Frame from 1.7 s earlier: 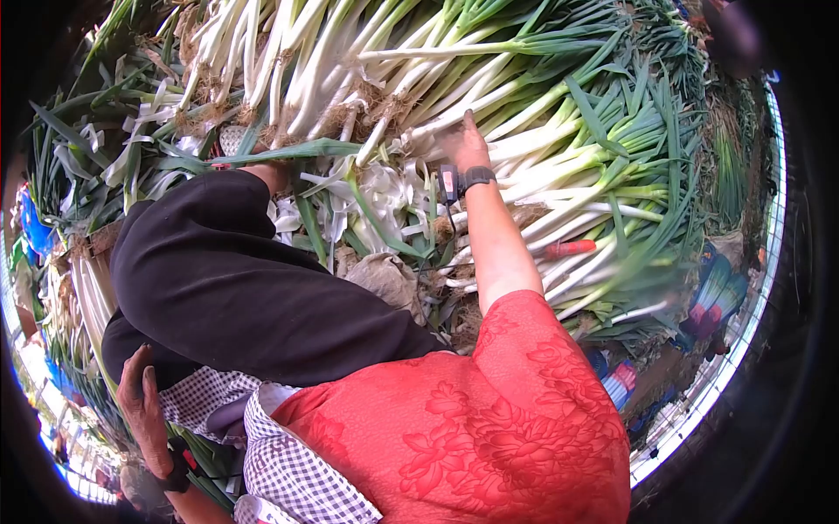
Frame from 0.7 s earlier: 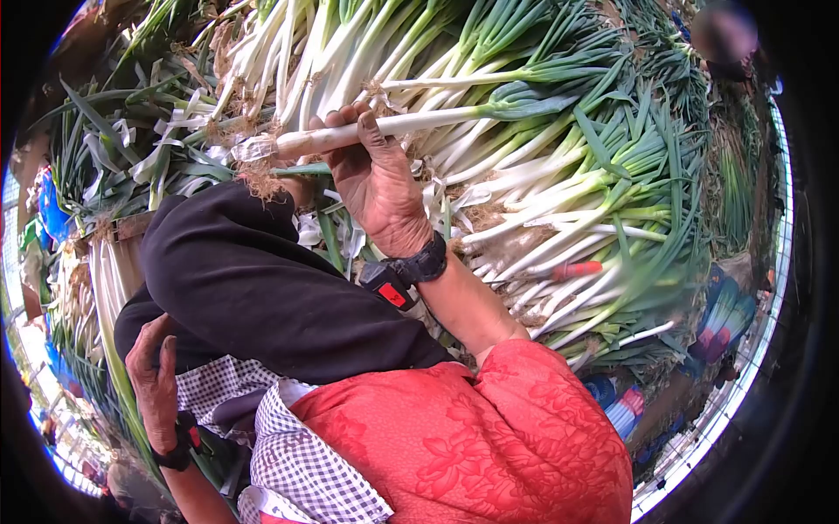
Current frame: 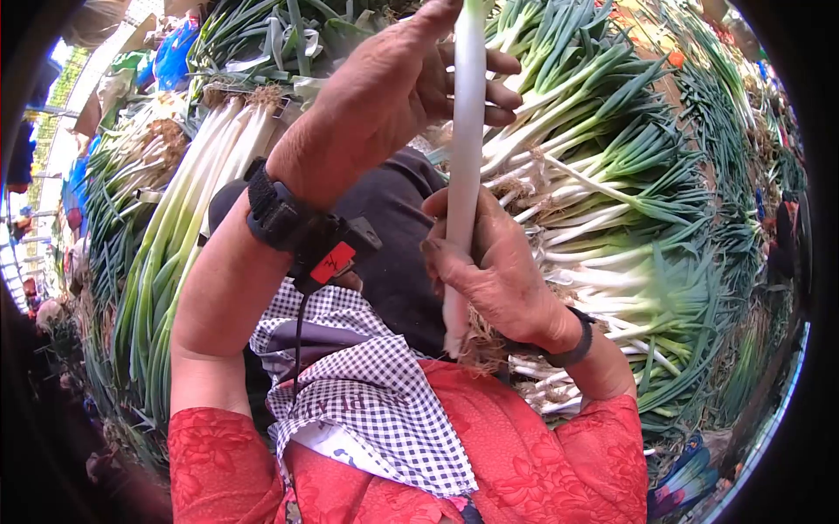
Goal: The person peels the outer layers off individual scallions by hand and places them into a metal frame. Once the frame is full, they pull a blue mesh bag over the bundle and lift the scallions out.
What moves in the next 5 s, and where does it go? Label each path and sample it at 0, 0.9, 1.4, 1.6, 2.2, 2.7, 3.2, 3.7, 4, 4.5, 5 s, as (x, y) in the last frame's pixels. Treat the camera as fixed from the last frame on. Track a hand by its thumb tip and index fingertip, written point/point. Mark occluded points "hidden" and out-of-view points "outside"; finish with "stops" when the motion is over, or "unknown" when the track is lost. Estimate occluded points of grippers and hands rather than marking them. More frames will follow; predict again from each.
thick scallion with long white stalk: (469, 72) (195, 193) (194, 209) (198, 207) (207, 204) (189, 185) (145, 208) (160, 238) (186, 251) (187, 226) hidden
left hand: (437, 3)/(475, 34) (113, 188)/(145, 180) (84, 213)/(113, 202) (76, 215)/(107, 204) (83, 207)/(114, 197) (115, 191)/(143, 161) (135, 204)/(146, 173) (142, 281)/(158, 267) (156, 310)/(159, 294) (189, 304)/(174, 257) (188, 293)/(181, 254)
right hand: (428, 248)/(433, 209) (417, 202)/(406, 183) (411, 216)/(402, 196) (415, 210)/(408, 197) (485, 190)/(485, 174) (547, 216)/(546, 199) (323, 145)/(304, 130) (211, 136)/(200, 134) (232, 149)/(227, 145) (242, 149)/(227, 150) (327, 102)/(325, 99)

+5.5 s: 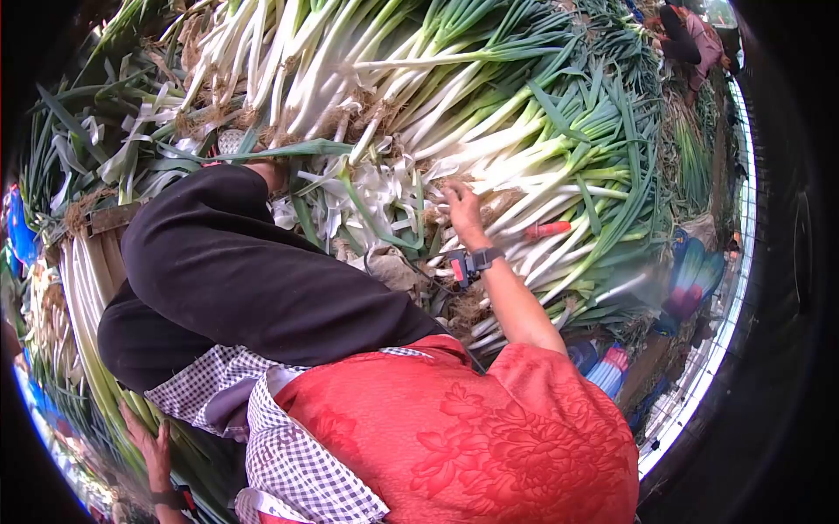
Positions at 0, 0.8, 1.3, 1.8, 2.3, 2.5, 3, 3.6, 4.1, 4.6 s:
slender scallion: hidden (526, 162) (511, 133) (485, 94) (466, 120) (466, 120) (466, 120) (466, 120) (459, 124) (453, 128)
small bunch of scallions: hidden hidden hidden hidden (564, 179) (564, 179) (561, 170) (565, 147) (440, 41) (403, 52)
right hand: (447, 189)/(445, 184) (534, 145)/(539, 149) (539, 110)/(547, 118) (449, 52)/(466, 45) (493, 194)/(501, 188) (504, 182)/(515, 180) (561, 163)/(558, 161) (597, 131)/(590, 130) (442, 21)/(440, 28) (444, 146)/(446, 153)

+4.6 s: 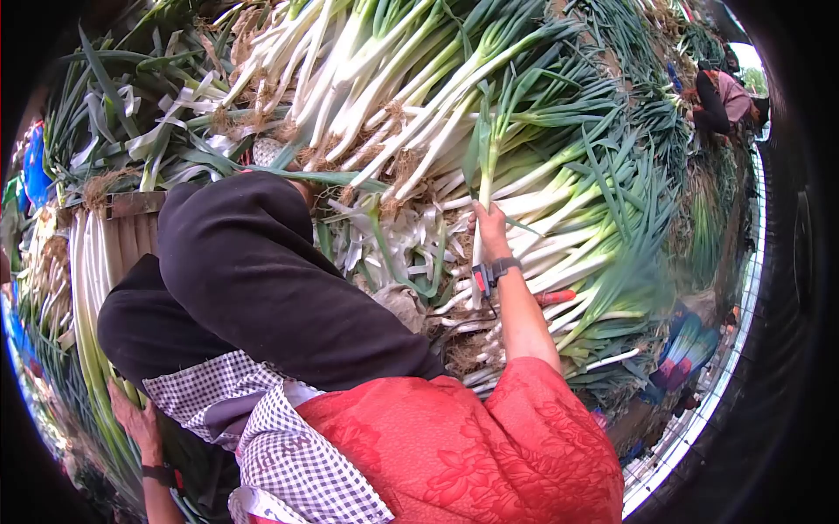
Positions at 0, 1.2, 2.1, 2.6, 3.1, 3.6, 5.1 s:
knife with red handle: (537, 300) (537, 300) (537, 300) (539, 320) (594, 277) (437, 38) (388, 50)
right hand: (475, 203)/(475, 210) (616, 144)/(606, 140) (545, 289)/(545, 289) (532, 294)/(536, 299) (652, 232)/(643, 217) (493, 79)/(481, 70) (581, 258)/(582, 266)

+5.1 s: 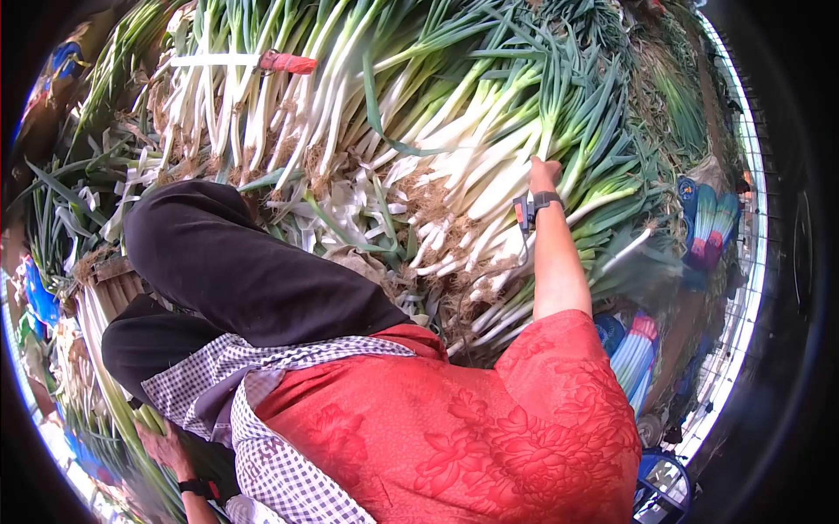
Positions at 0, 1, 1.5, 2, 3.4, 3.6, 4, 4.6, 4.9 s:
scallion with pale green neck: (543, 148) (522, 130) (425, 67) (357, 13) (394, 76) stops
long curved scallion: hidden hidden hidden hidden (482, 134) (493, 129) (405, 62) (320, 56) (320, 56)
right hand: (530, 154)/(536, 162) (503, 126)/(508, 127) (416, 67)/(425, 63) (395, 1)/(397, 5) (485, 139)/(476, 139) (518, 108)/(504, 100) (413, 44)/(399, 49) (473, 160)/(473, 156) (478, 158)/(477, 162)

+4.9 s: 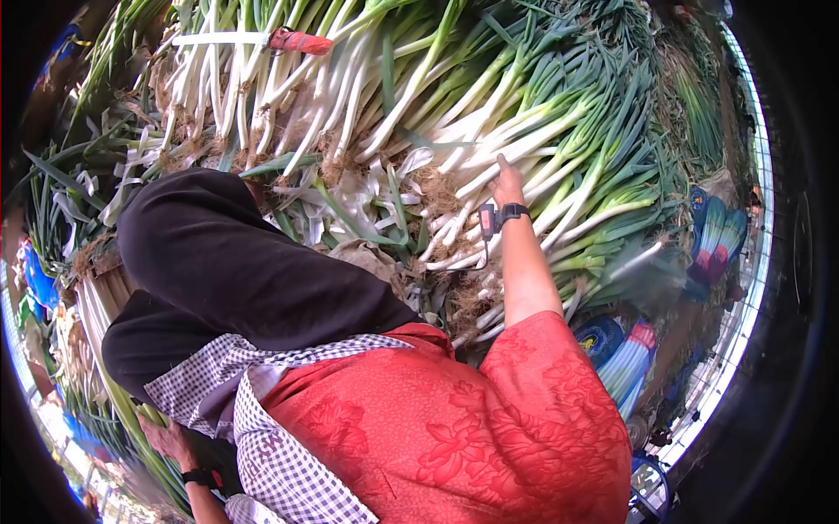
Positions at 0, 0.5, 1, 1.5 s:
scallion with bushy roots: (518, 128) (491, 114) (486, 107) (486, 107)
slender scallion: hidden (526, 147) (516, 148) (502, 133)
right hand: (498, 154)/(496, 157) (467, 103)/(464, 118) (502, 143)/(505, 143) (507, 126)/(505, 131)

